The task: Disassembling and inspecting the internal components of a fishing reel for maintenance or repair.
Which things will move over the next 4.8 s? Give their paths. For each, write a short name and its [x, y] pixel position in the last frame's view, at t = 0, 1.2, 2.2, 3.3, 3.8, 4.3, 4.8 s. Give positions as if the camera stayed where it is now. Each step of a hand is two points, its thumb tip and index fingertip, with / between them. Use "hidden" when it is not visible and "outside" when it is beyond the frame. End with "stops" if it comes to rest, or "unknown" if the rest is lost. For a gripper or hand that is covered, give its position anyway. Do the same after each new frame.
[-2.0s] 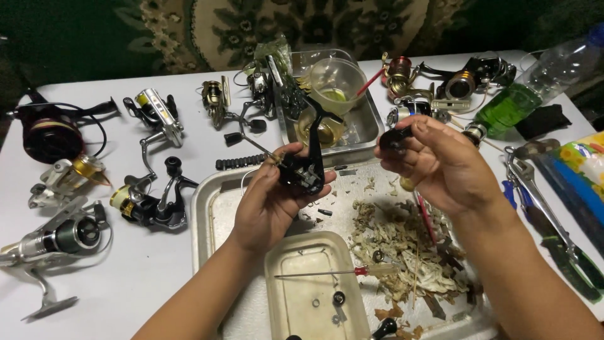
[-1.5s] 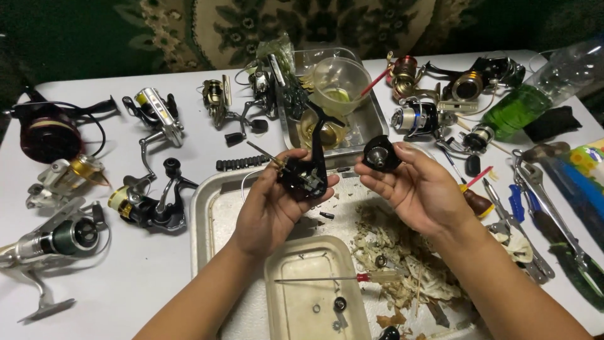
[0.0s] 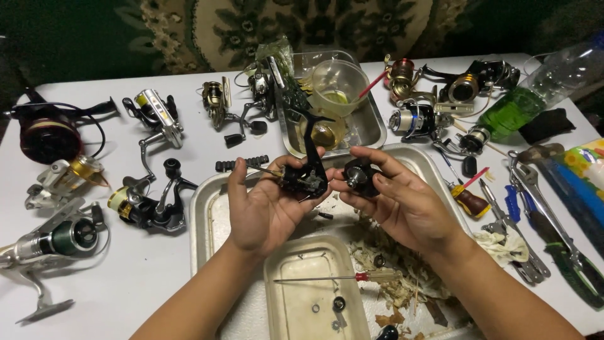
black fishing reel body: [304, 178] [297, 176] [300, 179] [314, 189] [319, 200] stops
black reel side cover: [360, 177] [364, 216] [358, 217] [357, 209] stops
left hand: [243, 159]/[295, 169] [289, 180]/[289, 163] [288, 181]/[290, 167] [303, 189]/[309, 174] [316, 197]/[325, 179] [306, 191]/[315, 175] [306, 193]/[317, 175]
right hand: [374, 178]/[353, 150] [367, 226]/[355, 202] [366, 218]/[367, 212] [367, 196]/[361, 185] [371, 189]/[362, 183] [356, 231]/[350, 230] [355, 246]/[361, 242]

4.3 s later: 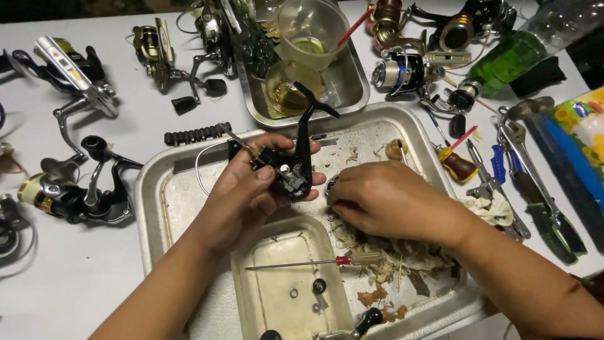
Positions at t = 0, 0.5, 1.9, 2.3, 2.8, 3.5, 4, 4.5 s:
black fishing reel body: [291, 174] [289, 176] [287, 171] [288, 180] [279, 173] [276, 169] [277, 168] [288, 175]
small metal washer: hidden hidden [338, 188] [324, 200] [330, 197] [333, 196] [332, 196] [323, 197]
left hand: [274, 172]/[285, 148] [274, 176]/[288, 148] [318, 197]/[298, 154] [321, 197]/[297, 156] [311, 185]/[286, 149] [310, 187]/[282, 145] [305, 191]/[283, 145] [318, 201]/[293, 147]
right hand: [337, 208]/[331, 207] [337, 223]/[343, 218] [343, 195]/[335, 172] [330, 210]/[323, 194] [337, 207]/[328, 187] [336, 204]/[328, 186] [336, 204]/[328, 186] [330, 211]/[323, 191]

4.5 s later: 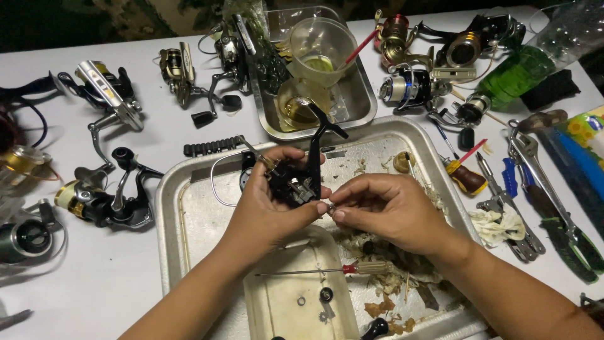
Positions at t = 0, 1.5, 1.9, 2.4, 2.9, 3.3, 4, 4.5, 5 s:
black fishing reel body: [296, 184] [295, 181] [297, 184] [285, 181] [285, 191] [281, 185] [318, 182] stops
small metal washer: [329, 206] [334, 194] [327, 202] hidden hidden hidden [354, 192] [352, 195] [349, 199]
left hand: [324, 209]/[301, 158] [322, 200]/[302, 161] [322, 203]/[304, 165] [306, 193]/[292, 159] [298, 200]/[292, 174] [295, 194]/[288, 168] [354, 202]/[317, 156] [354, 200]/[319, 157] [350, 199]/[312, 156]
right hand: [336, 220]/[330, 201] [344, 195]/[336, 195] [331, 211]/[325, 200] [340, 213]/[333, 207] [327, 236]/[335, 229] [333, 216]/[324, 214] [362, 199]/[352, 186] [358, 204]/[352, 186] [354, 208]/[358, 200]

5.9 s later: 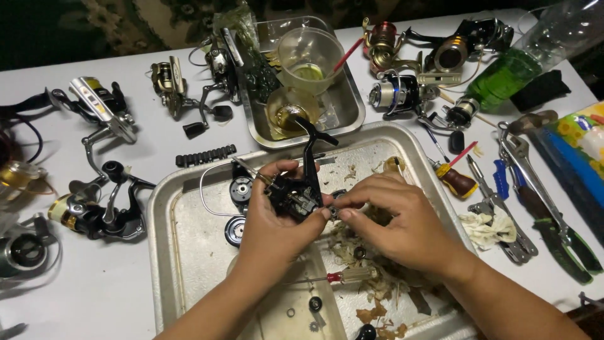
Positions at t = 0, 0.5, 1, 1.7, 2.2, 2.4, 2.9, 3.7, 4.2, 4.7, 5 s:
black fishing reel body: [296, 196] [258, 170] [273, 174] [278, 177] stops
small metal washer: [333, 212] [294, 182] [309, 189] [310, 193] [310, 192] [308, 193] [308, 192] [311, 194] stops
small red-handled brush: [396, 175] [396, 175] [403, 182] [332, 196] [334, 195] [334, 195] [330, 194] [331, 195] [331, 194] [335, 195] [333, 199]
left hand: [328, 216]/[297, 169] [286, 185]/[253, 145] [300, 192]/[274, 148] [305, 195]/[278, 151] [304, 193]/[277, 151] [302, 193]/[276, 151] [304, 193]/[277, 151] [306, 194]/[279, 154] stops
right hand: [339, 216]/[332, 204] [454, 156]/[443, 124] [402, 192]/[405, 178] [357, 201]/[341, 192] [357, 197]/[345, 187] [354, 201]/[343, 188] [353, 202]/[344, 185] [356, 194]/[354, 188] [357, 192]/[356, 190] [355, 193]/[360, 193] [355, 195]/[354, 197]

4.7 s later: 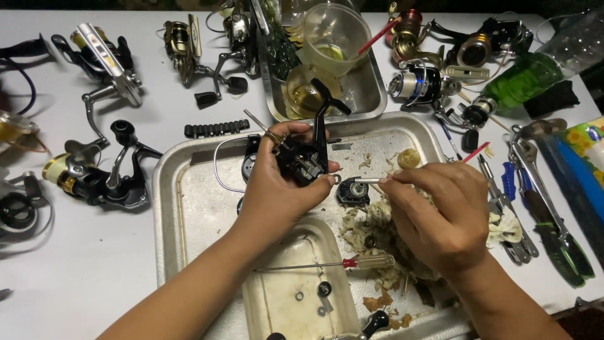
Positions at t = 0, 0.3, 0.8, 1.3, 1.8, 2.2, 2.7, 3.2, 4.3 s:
black fishing reel body: [302, 161] [301, 161] [299, 157] [297, 156] [305, 157] [307, 163] [325, 173] [332, 194] [330, 195]
small metal washer: [336, 178] [336, 179] [333, 177] [332, 175] [339, 181] [341, 184] [358, 174] hidden hidden
small red-handled brush: [374, 180] [373, 184] [444, 150] [417, 168] hidden hidden hidden hidden hidden
left hand: [331, 178]/[307, 134] [332, 177]/[307, 134] [327, 179]/[301, 132] [327, 179]/[300, 130] [335, 183]/[309, 131] [335, 181]/[313, 131] [326, 167]/[330, 140] [334, 186]/[342, 141] [331, 187]/[338, 134]
right hand: [382, 182]/[389, 182] [384, 183]/[384, 184] [446, 159]/[448, 139] [415, 178]/[422, 164] [351, 206]/[352, 182] [341, 196]/[343, 180] [355, 183]/[360, 171] [343, 196]/[344, 180] [349, 201]/[341, 185]

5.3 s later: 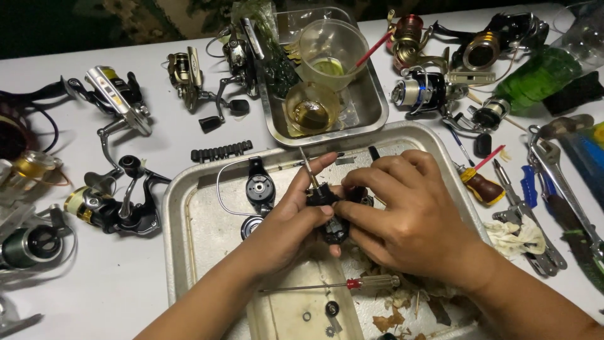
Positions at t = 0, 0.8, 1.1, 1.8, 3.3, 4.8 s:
black fishing reel body: [330, 217] [333, 224] [332, 224] [336, 220] [333, 213] [334, 236]
right hand: [343, 218]/[344, 205] [347, 228]/[342, 217] [345, 229]/[340, 214] [409, 180]/[399, 170] [448, 277]/[436, 260] [357, 237]/[362, 229]

